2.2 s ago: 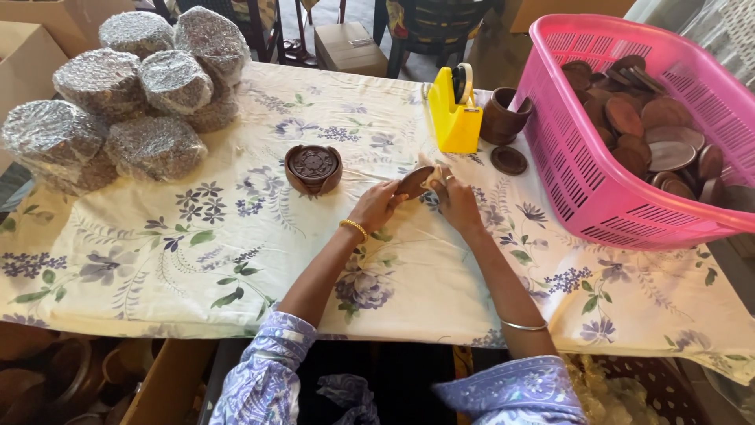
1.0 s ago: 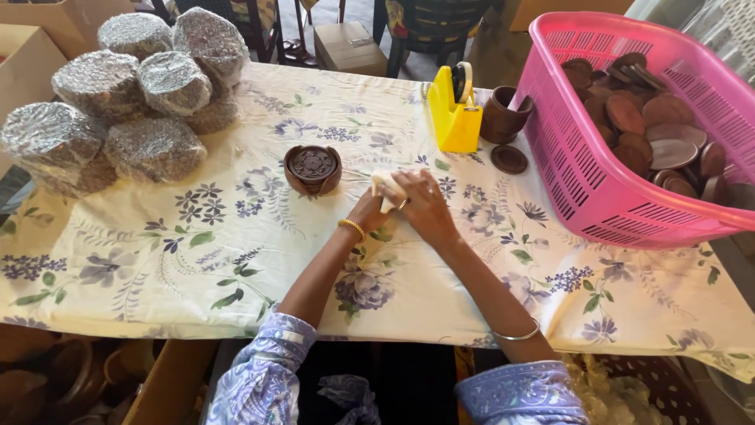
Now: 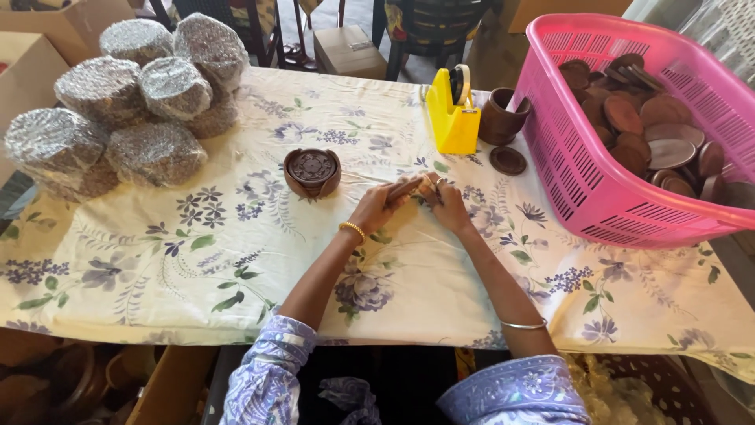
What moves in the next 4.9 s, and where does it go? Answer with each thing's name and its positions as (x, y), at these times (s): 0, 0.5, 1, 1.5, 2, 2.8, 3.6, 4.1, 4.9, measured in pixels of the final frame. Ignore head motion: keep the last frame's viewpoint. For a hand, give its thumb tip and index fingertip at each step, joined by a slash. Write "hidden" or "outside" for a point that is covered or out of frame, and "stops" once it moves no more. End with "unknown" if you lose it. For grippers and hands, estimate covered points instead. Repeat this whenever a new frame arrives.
round brown wooden coaster: (405, 188) (403, 194) (390, 167) (394, 179) (378, 178) (385, 175) (391, 177) (398, 182) (383, 175)
beige sandpaper piece: (427, 187) (409, 182) (396, 175) (404, 160) (383, 168) (391, 170) (401, 167) (411, 164) (394, 169)
left hand: (409, 197)/(407, 185) (401, 194)/(400, 189) (375, 169)/(394, 172) (378, 165)/(389, 162) (361, 152)/(389, 155) (368, 157)/(391, 144) (376, 162)/(391, 149) (381, 165)/(405, 167) (366, 162)/(391, 161)
right hand: (425, 188)/(423, 176) (414, 189)/(400, 165) (416, 198)/(391, 183) (418, 169)/(404, 153) (379, 184)/(371, 166) (397, 174)/(403, 157) (400, 180)/(397, 169) (416, 171)/(410, 156) (387, 187)/(387, 166)

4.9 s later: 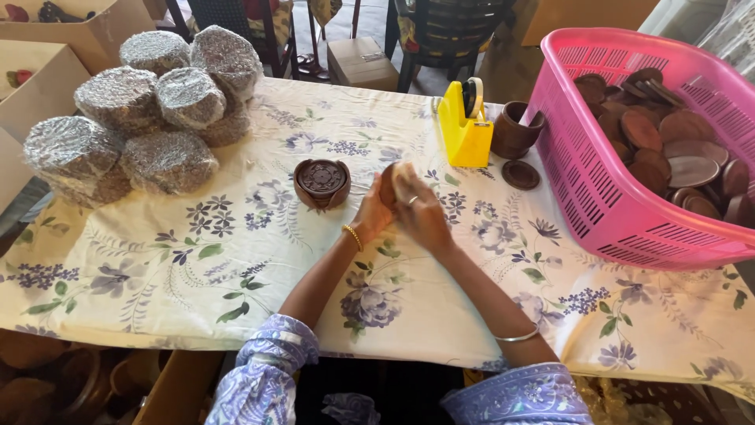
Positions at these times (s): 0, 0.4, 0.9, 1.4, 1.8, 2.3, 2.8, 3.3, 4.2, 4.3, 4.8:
beige sandpaper piece: (405, 181) (399, 175) (385, 186) (391, 183) (401, 181) (391, 180) (402, 189) (406, 185) (406, 181) (411, 182) (416, 181)
left hand: (376, 173)/(402, 172) (374, 172)/(398, 173) (366, 171)/(392, 173) (358, 166)/(388, 171) (366, 169)/(398, 173) (364, 168)/(383, 172) (375, 177)/(390, 188) (379, 180)/(394, 189) (374, 177)/(389, 180) (378, 178)/(394, 180) (398, 193)/(400, 180)
right hand: (397, 199)/(397, 178) (377, 217)/(391, 166) (383, 206)/(383, 200) (365, 220)/(369, 198) (379, 215)/(389, 196) (367, 228)/(376, 181) (385, 212)/(384, 188) (396, 201)/(393, 179) (419, 195)/(401, 179) (421, 194)/(407, 175) (418, 193)/(415, 174)

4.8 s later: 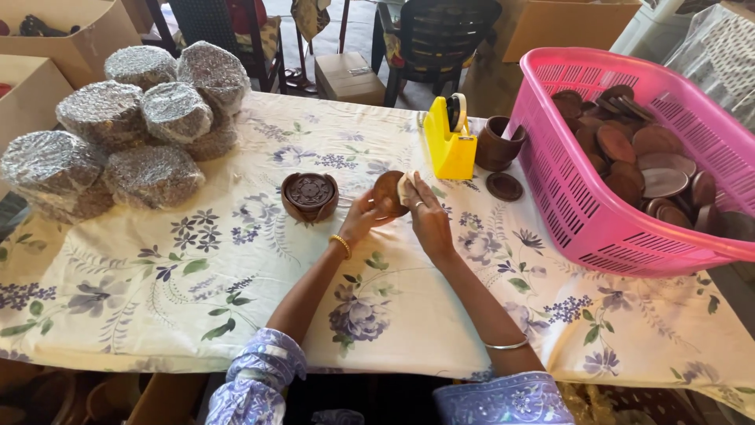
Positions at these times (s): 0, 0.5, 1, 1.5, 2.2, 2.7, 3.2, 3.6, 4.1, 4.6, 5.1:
round brown wooden coaster: (390, 194) (401, 207) (405, 202) (403, 202) (392, 207) (399, 206) (400, 202) (403, 203) (395, 213) (400, 201) (393, 210)
beige sandpaper piece: (407, 189) (416, 182) (399, 192) (395, 187) (403, 184) (415, 193) (418, 198) (395, 190) (409, 191) (422, 196) (395, 183)
left hand: (389, 201)/(391, 189) (398, 228)/(400, 202) (392, 225)/(396, 212) (391, 222)/(397, 214) (397, 222)/(394, 209) (401, 221)/(400, 205) (401, 219)/(400, 203) (387, 222)/(393, 217) (392, 221)/(398, 218) (399, 219)/(397, 204) (402, 225)/(398, 220)
right hand: (408, 200)/(406, 182) (417, 198)/(403, 174) (392, 215)/(375, 200) (395, 215)/(376, 194) (393, 214)/(379, 189) (414, 199)/(411, 180) (416, 198)/(418, 175) (395, 212)/(374, 198) (403, 208)/(391, 190) (418, 193)/(422, 178) (393, 209)/(382, 189)

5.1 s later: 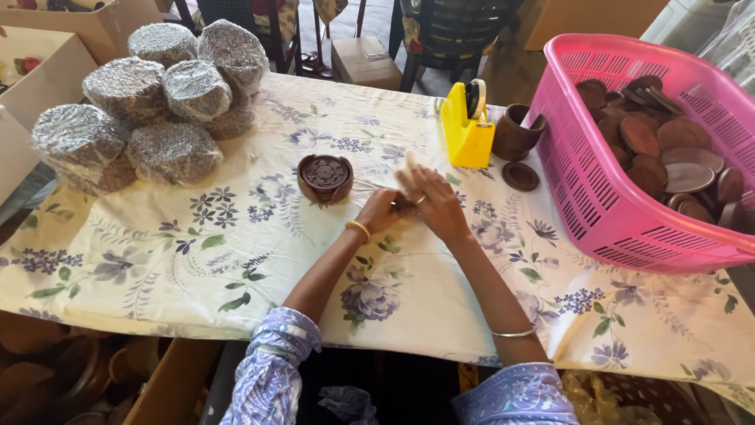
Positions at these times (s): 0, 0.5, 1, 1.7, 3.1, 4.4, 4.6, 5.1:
round brown wooden coaster: (406, 197) (404, 197) (407, 192) (406, 192) (437, 194) (420, 187) (441, 201) (415, 192)
beige sandpaper piece: (410, 169) (425, 174) (430, 189) (425, 181) (431, 183) (425, 179) (442, 179) (458, 173)
left hand: (414, 212)/(411, 208) (411, 209)/(408, 200) (415, 205)/(407, 197) (410, 204)/(414, 187) (404, 211)/(437, 175) (386, 196)/(412, 170) (416, 220)/(441, 189) (414, 205)/(416, 183)
right hand: (407, 195)/(397, 174) (417, 193)/(407, 173) (420, 191)/(423, 177) (425, 193)/(423, 165) (436, 192)/(436, 177) (459, 177)/(430, 157) (470, 176)/(445, 159) (470, 167)/(475, 165)

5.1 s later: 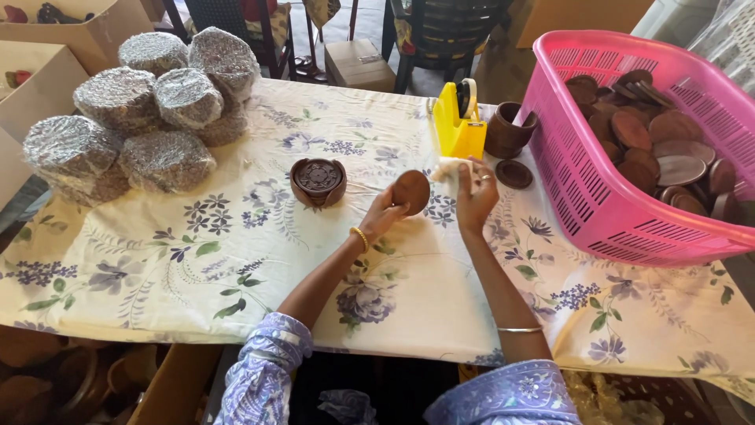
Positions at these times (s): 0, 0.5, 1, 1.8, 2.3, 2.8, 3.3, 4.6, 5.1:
round brown wooden coaster: (410, 192) (393, 183) (389, 184) (395, 185) (398, 186) (394, 183) (401, 192) hidden (411, 194)
beige sandpaper piece: (452, 172) (388, 192) (390, 185) (396, 195) (400, 206) (391, 187) (411, 176) (398, 176) (424, 177)
left hand: (409, 205)/(411, 183) (380, 172)/(401, 178) (366, 172)/(387, 174) (392, 202)/(394, 175) (383, 184)/(389, 173) (368, 170)/(395, 173) (378, 174)/(402, 177) (398, 213)/(402, 212) (408, 208)/(411, 182)
right hand: (463, 165)/(469, 163) (384, 209)/(385, 177) (378, 211)/(377, 178) (397, 204)/(404, 203) (397, 207)/(405, 186) (397, 201)/(383, 182) (416, 196)/(411, 165) (392, 202)/(388, 175) (422, 180)/(420, 165)

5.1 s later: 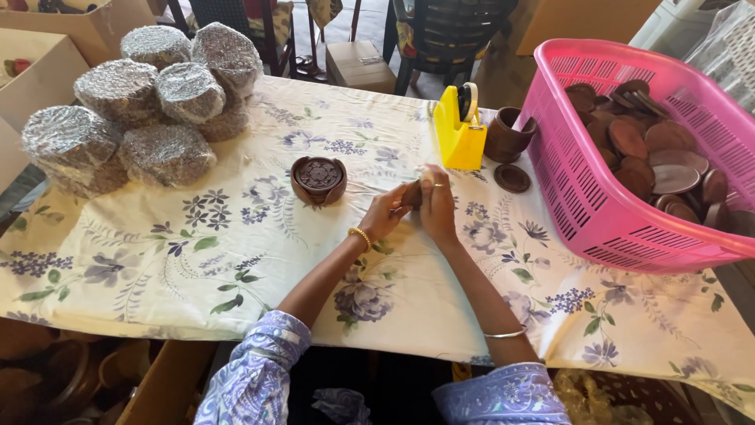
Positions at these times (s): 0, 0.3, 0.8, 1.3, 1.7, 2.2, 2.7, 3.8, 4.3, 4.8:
round brown wooden coaster: (412, 194) (414, 195) (410, 191) (411, 194) (404, 203) (406, 208) (402, 211) (412, 197) (404, 203) hidden
beige sandpaper piece: (426, 177) (428, 178) (424, 195) (424, 175) (406, 178) (408, 194) (405, 184) (424, 184) (411, 189) (407, 193)
left hand: (408, 208)/(412, 182) (411, 206)/(409, 188) (409, 205)/(407, 193) (409, 206)/(410, 199) (402, 207)/(405, 204) (407, 217)/(406, 218) (401, 218)/(408, 215) (410, 205)/(415, 189) (407, 214)/(407, 202) (406, 217)/(405, 206)
right hand: (424, 180)/(421, 166) (433, 183)/(435, 174) (426, 190)/(437, 178) (422, 187)/(414, 164) (408, 201)/(399, 171) (412, 198)/(404, 188) (406, 206)/(402, 173) (427, 193)/(426, 168) (404, 206)/(398, 181) (402, 211)/(398, 180)

